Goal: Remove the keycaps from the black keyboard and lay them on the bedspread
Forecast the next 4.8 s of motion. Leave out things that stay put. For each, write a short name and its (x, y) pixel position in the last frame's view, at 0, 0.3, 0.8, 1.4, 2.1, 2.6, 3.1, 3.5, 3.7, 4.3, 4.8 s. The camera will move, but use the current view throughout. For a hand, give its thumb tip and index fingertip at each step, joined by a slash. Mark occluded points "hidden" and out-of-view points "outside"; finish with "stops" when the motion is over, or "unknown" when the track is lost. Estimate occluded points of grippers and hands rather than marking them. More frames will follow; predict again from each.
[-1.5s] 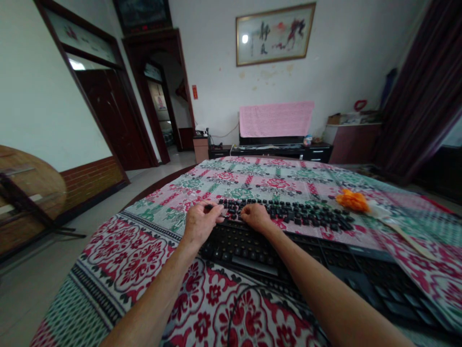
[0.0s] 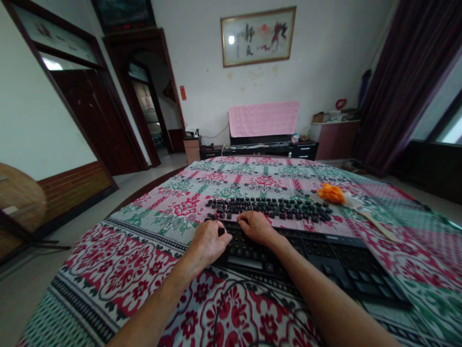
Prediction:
keycap puller with black handle: (221, 230) (219, 229) (210, 218) (207, 214) (204, 212) (204, 212) (206, 215) (220, 229) (223, 232) stops
black keycap: hidden hidden (222, 228) (240, 215) (237, 216) (236, 217) (235, 217) hidden hidden hidden hidden
left hand: (229, 236)/(228, 236) (226, 233)/(225, 231) (221, 221)/(220, 221) (219, 213)/(220, 212) (215, 210)/(215, 211) (215, 211)/(215, 211) (219, 216)/(219, 216) (232, 235)/(233, 236) (235, 239)/(236, 240) (237, 242)/(237, 244) (233, 237)/(234, 239)
right hand: (240, 221)/(238, 224) (239, 222)/(237, 225) (233, 228)/(224, 226) (243, 219)/(237, 216) (240, 218)/(236, 217) (240, 217)/(237, 218) (239, 218)/(236, 218) (243, 218)/(240, 220) (244, 220)/(241, 221) (242, 219)/(242, 226) (240, 221)/(242, 227)

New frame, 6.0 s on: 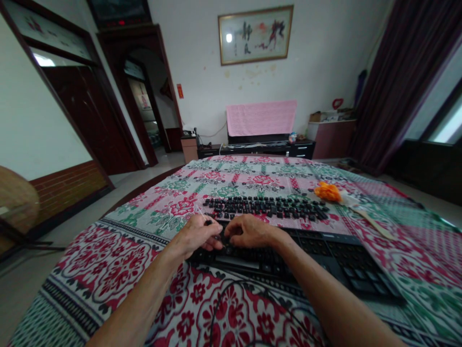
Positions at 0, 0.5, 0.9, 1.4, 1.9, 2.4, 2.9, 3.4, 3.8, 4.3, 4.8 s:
keycap puller with black handle: (210, 225) (220, 231) (221, 233) (224, 235) (213, 228) (217, 228) (224, 232) (225, 229) (221, 221) (237, 228) (217, 213)
left hand: (224, 226)/(221, 228) (230, 236)/(228, 237) (230, 238)/(228, 238) (231, 238)/(231, 237) (226, 234)/(223, 233) (230, 232)/(226, 236) (232, 236)/(233, 235) (233, 236)/(234, 237) (232, 233)/(230, 233) (239, 231)/(240, 235) (229, 219)/(228, 218)
right hand: (236, 241)/(227, 238) (237, 230)/(230, 233) (237, 230)/(230, 232) (237, 230)/(230, 233) (238, 230)/(230, 232) (240, 232)/(230, 232) (239, 232)/(230, 234) (239, 231)/(231, 232) (240, 232)/(231, 232) (239, 231)/(233, 232) (237, 241)/(228, 236)

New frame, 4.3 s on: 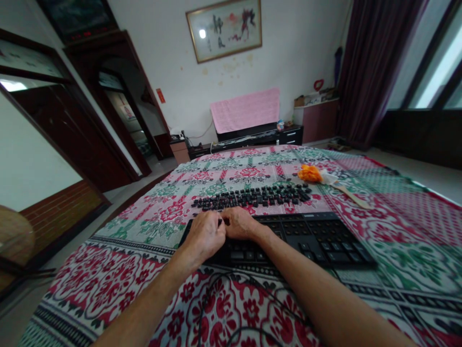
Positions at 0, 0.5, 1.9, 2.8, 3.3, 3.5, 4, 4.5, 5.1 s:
keycap puller with black handle: (219, 223) (198, 212) (186, 205) (188, 205) (189, 205) (190, 206) (207, 215) (209, 220) (218, 227)
black keycap: hidden (214, 228) (229, 209) (227, 210) (227, 211) (226, 211) hidden hidden hidden
left hand: (221, 225)/(224, 229) (210, 215)/(211, 215) (199, 198)/(199, 199) (199, 198)/(200, 199) (199, 199)/(200, 200) (201, 199)/(202, 201) (218, 217)/(218, 219) (219, 226)/(220, 227) (224, 232)/(225, 234)
right hand: (224, 225)/(220, 227) (221, 235)/(213, 232) (232, 209)/(229, 207) (232, 213)/(228, 214) (231, 214)/(228, 214) (230, 213)/(229, 213) (234, 210)/(230, 212) (236, 219)/(236, 222) (236, 219)/(236, 222)

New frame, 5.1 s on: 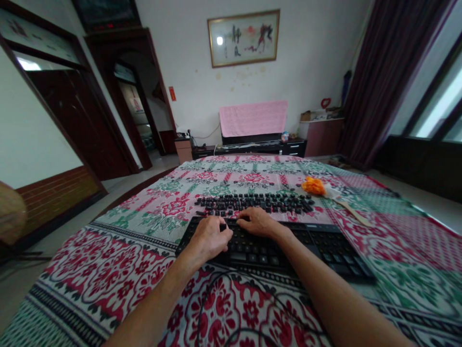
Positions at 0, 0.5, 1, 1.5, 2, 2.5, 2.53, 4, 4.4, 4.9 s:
keycap puller with black handle: (222, 227) (213, 226) (210, 230) (210, 224) (218, 225) (221, 227) (221, 227) (225, 229) (212, 222) (225, 229)
left hand: (228, 232)/(229, 234) (224, 233)/(223, 229) (224, 242)/(222, 238) (222, 230)/(220, 232) (229, 232)/(225, 233) (228, 233)/(227, 235) (228, 233)/(227, 235) (227, 233)/(229, 236) (223, 231)/(221, 229) (229, 233)/(231, 237)

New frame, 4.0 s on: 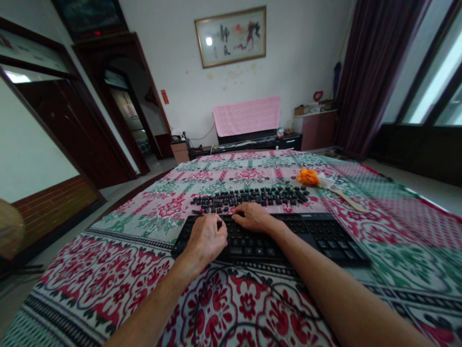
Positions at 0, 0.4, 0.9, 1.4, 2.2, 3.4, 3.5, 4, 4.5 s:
keycap puller with black handle: (219, 225) (206, 219) (219, 225) (213, 219) (202, 209) (197, 204) stops
black keycap: hidden hidden hidden hidden (217, 220) (237, 202) (232, 208) stops
left hand: (221, 228)/(224, 231) (217, 227)/(215, 225) (223, 228)/(226, 232) (229, 230)/(230, 232) (215, 213)/(215, 212) (209, 203)/(210, 203) stops
right hand: (234, 216)/(234, 218) (234, 216)/(234, 217) (234, 216)/(234, 217) (234, 216)/(234, 217) (223, 229)/(219, 226) (240, 207)/(238, 207) (237, 208)/(234, 209) (234, 211)/(232, 210) (233, 210)/(231, 209)

